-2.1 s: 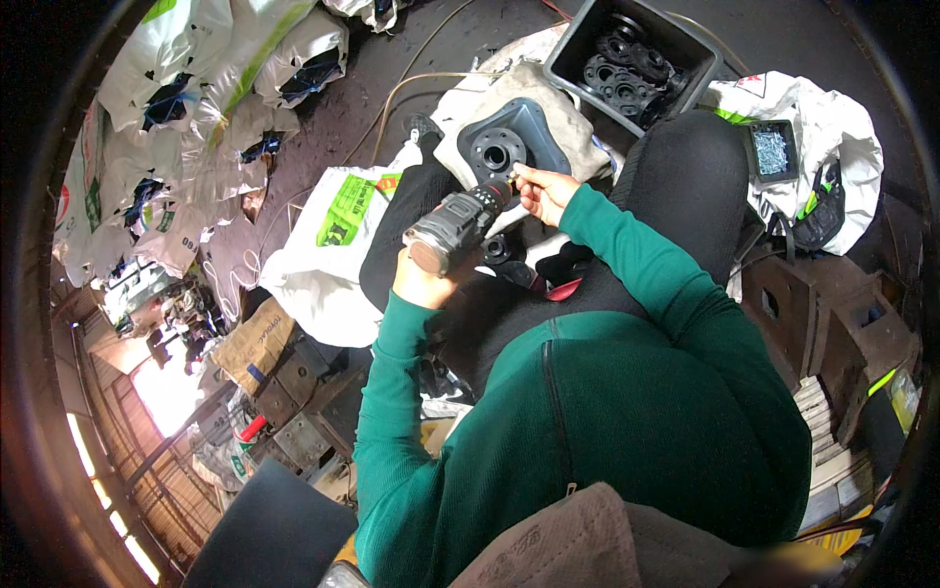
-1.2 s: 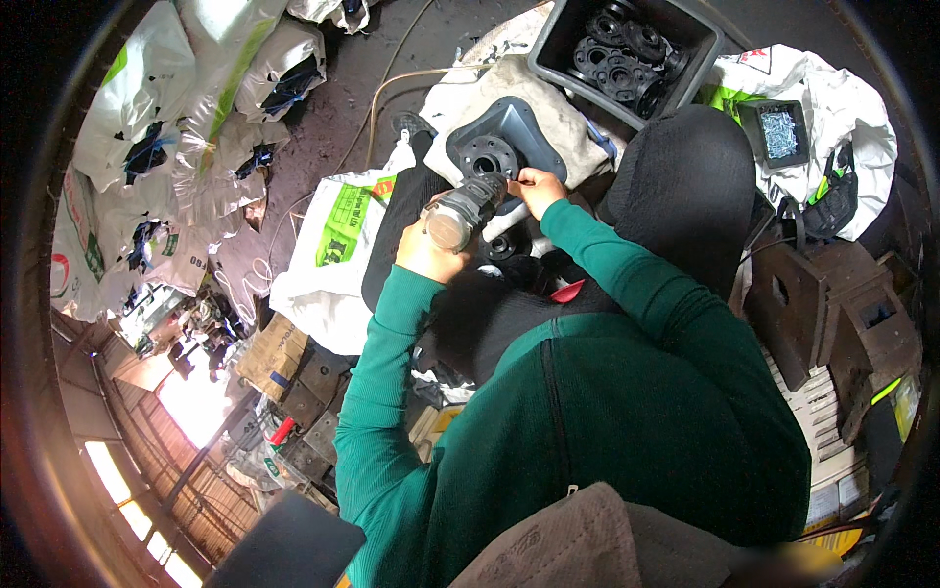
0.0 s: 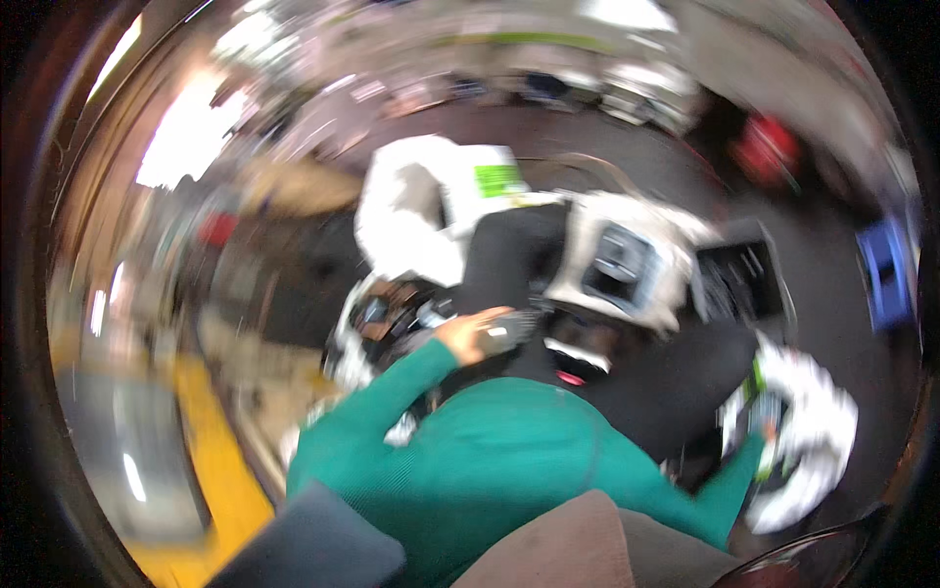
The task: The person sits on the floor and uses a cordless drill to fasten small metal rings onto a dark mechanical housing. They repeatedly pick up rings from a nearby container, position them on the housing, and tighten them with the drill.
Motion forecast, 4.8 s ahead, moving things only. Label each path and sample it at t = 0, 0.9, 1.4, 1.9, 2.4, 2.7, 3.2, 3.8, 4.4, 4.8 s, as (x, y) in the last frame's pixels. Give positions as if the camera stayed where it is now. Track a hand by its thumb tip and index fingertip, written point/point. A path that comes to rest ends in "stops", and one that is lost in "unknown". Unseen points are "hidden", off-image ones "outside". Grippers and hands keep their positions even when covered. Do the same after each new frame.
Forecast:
grey cordless drill: (507, 331) (511, 325) (512, 325) (531, 268) (545, 260) (554, 259) (564, 270) (595, 230) (607, 230) (605, 236)
left hand: (488, 349)/(509, 311) (500, 342)/(513, 306) (501, 342)/(514, 307) (528, 312)/(525, 281) (554, 296)/(558, 263) (561, 292)/(567, 261) (568, 288)/(587, 256) (592, 254)/(595, 227) (603, 247)/(609, 229) (599, 252)/(605, 232)
right hand: (788, 391)/(791, 388) (786, 381)/(788, 380) (793, 385)/(793, 384) (802, 340)/(809, 323) (659, 263)/(658, 256) (657, 262)/(655, 258) (648, 268)/(638, 263) (628, 271)/(635, 269) (617, 272)/(621, 272) (618, 273)/(622, 270)

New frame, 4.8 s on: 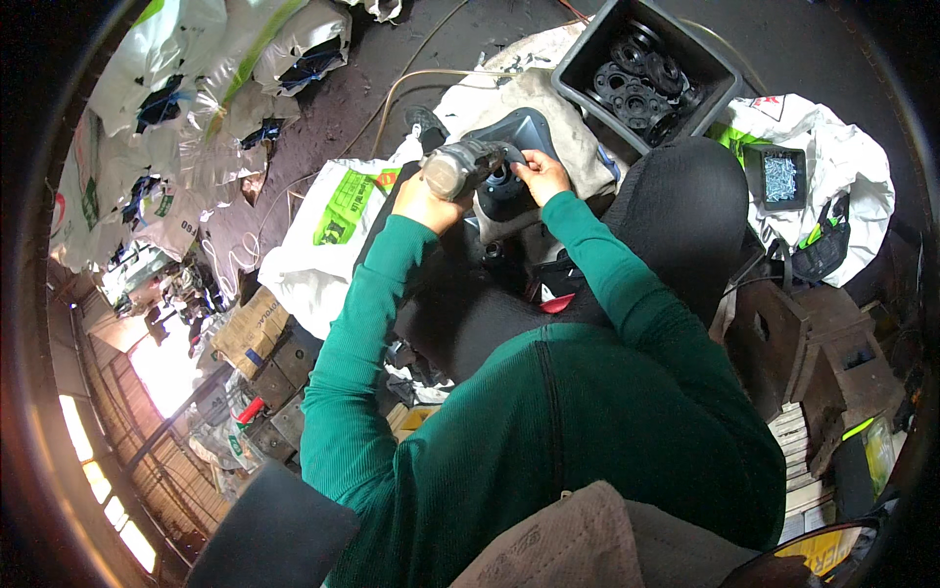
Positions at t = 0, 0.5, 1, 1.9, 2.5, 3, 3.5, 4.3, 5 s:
grey cordless drill: (460, 168) (491, 325) (492, 350) stops
dark square horn housing with flange: (508, 165) (528, 138) (350, 307) (373, 236) hidden hidden hidden hidden hidden
dark square horn housing: hidden hidden hidden hidden hidden hidden (416, 200) (515, 152) (515, 152)
white sack with green label: (320, 247) (320, 247) (320, 247) (369, 279) (366, 299) (367, 276) (332, 279) stops
left hand: (466, 196)/(454, 168) (484, 350)/(473, 304) (367, 377)/(362, 363) (360, 252)/(358, 250) (394, 221)/(393, 224) (334, 263)/(334, 263) (361, 211)/(376, 194) (470, 236)/(447, 207) (471, 257)/(460, 233)
right hand: (512, 167)/(514, 160) (527, 143)/(539, 128) (371, 313)/(359, 299) (412, 269)/(396, 251) (435, 308)/(409, 289) (371, 263)/(360, 247) (549, 156)/(537, 147) (642, 83)/(646, 84) (535, 167)/(506, 165)

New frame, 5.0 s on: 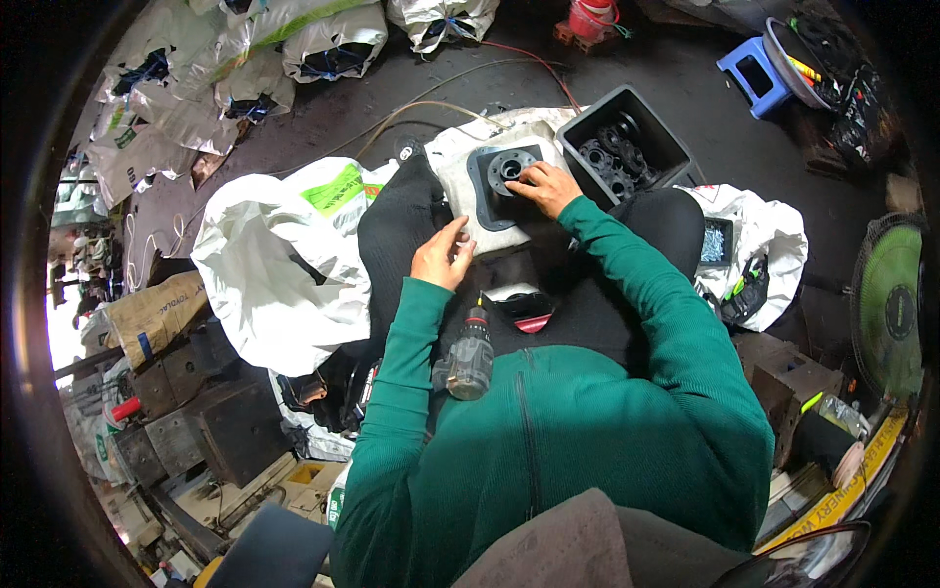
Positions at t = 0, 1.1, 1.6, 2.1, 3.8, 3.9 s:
handful of silver screws: hidden hidden hidden hidden (682, 173) (657, 164)
left hand: (470, 246)/(466, 221) (443, 251)/(448, 234) (456, 244)/(466, 226) (461, 244)/(469, 228) (536, 238)/(537, 219) (552, 225)/(549, 206)
right hand: (533, 193)/(511, 184) (688, 234)/(698, 227) (686, 229)/(698, 227) (687, 227)/(701, 231) (711, 165)/(705, 178) (678, 155)/(672, 170)

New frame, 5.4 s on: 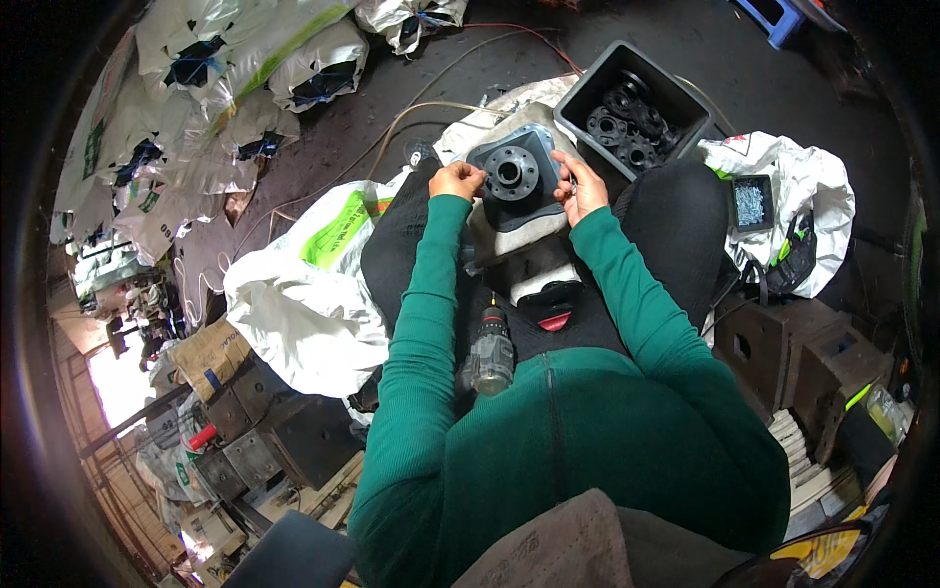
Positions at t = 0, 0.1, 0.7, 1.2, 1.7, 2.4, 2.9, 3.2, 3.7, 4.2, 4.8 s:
grey cordless drill: (491, 357) (491, 357) (491, 357) (491, 357) (491, 357) (491, 357) (485, 360) (458, 314) (422, 173) (425, 170) (434, 163)
handful of silver screws: (568, 181) (564, 178) (542, 166) (539, 169) (542, 174) stops
left hand: (482, 175)/(478, 177) (486, 176)/(482, 179) (479, 171)/(475, 173) (477, 167)/(473, 166) (475, 164)/(478, 166) (478, 163)/(485, 168) (448, 396)/(455, 350) (466, 339)/(454, 296) (445, 195)/(435, 191) (446, 191)/(439, 193) (448, 198)/(441, 178)
right hand: (567, 161)/(555, 157) (566, 160)/(556, 161) (521, 162)/(522, 169) (517, 160)/(516, 164) (520, 166)/(528, 171) (523, 174)/(536, 178) stops

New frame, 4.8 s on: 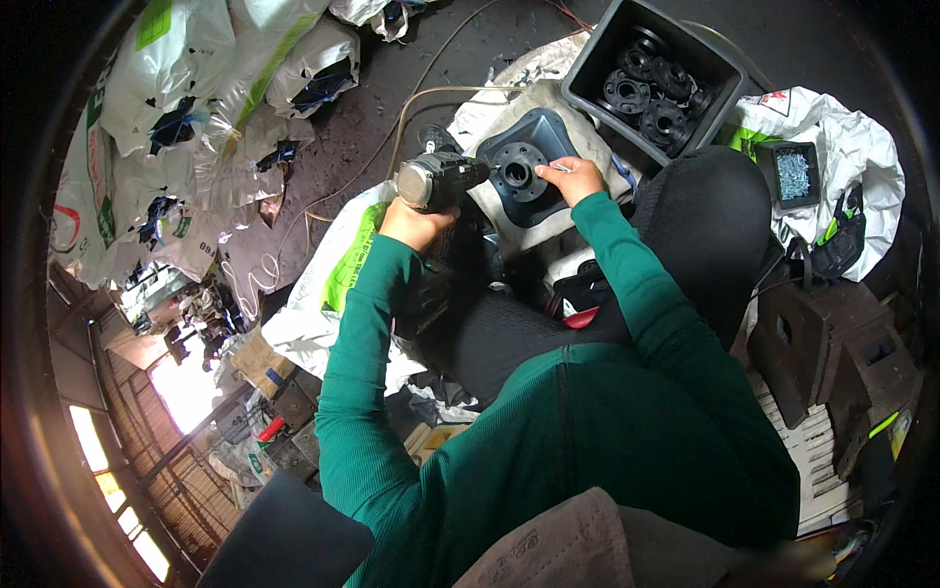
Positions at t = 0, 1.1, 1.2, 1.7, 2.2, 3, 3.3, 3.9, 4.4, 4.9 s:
grey cordless drill: (435, 178) (459, 270) (464, 277) (462, 285) (490, 293) (447, 225) (455, 216) (463, 215) (447, 255) (460, 275)
handful of silver screws: (560, 168) (579, 206) (570, 208) (558, 215) (554, 213) (567, 178) (571, 168) (568, 172) (575, 181) (564, 206)
left hand: (454, 215)/(445, 192) (488, 320)/(474, 282) (493, 321)/(477, 283) (491, 317)/(475, 278) (493, 316)/(487, 274) (467, 264)/(455, 234) (467, 256)/(458, 225) (473, 250)/(464, 222) (476, 299)/(461, 264) (499, 317)/(475, 276)
right hand: (537, 172)/(552, 166) (572, 179)/(552, 174) (567, 180)/(550, 175) (550, 183)/(531, 186) (546, 184)/(529, 193) (551, 157)/(555, 160) (541, 167)/(548, 165) (540, 170)/(549, 167) (563, 160)/(553, 153) (555, 177)/(531, 171)

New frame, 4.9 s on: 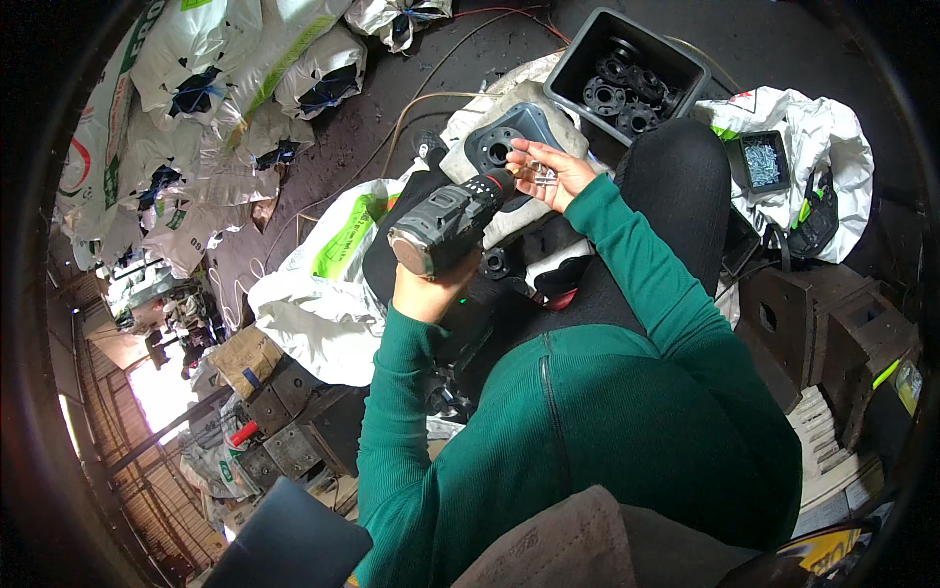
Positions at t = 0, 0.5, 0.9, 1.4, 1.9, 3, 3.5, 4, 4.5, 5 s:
grey cordless drill: (445, 222) (440, 231) (444, 227) (455, 190) (463, 172) (442, 197) (442, 213) (455, 223) (451, 223) (435, 171)
left hand: (480, 259)/(459, 220) (462, 263)/(456, 224) (459, 254)/(457, 212) (472, 223)/(461, 198) (473, 209)/(465, 188) (469, 236)/(458, 205) (473, 248)/(457, 213) (469, 249)/(458, 201) (464, 244)/(465, 207) (456, 204)/(444, 179)
right hand: (535, 149)/(514, 146) (524, 162)/(502, 165) (533, 146)/(515, 152) (534, 149)/(533, 153) (522, 152)/(523, 158) (534, 147)/(524, 142) (526, 144)/(510, 138) (518, 150)/(502, 152) (514, 150)/(499, 156) (539, 134)/(531, 142)

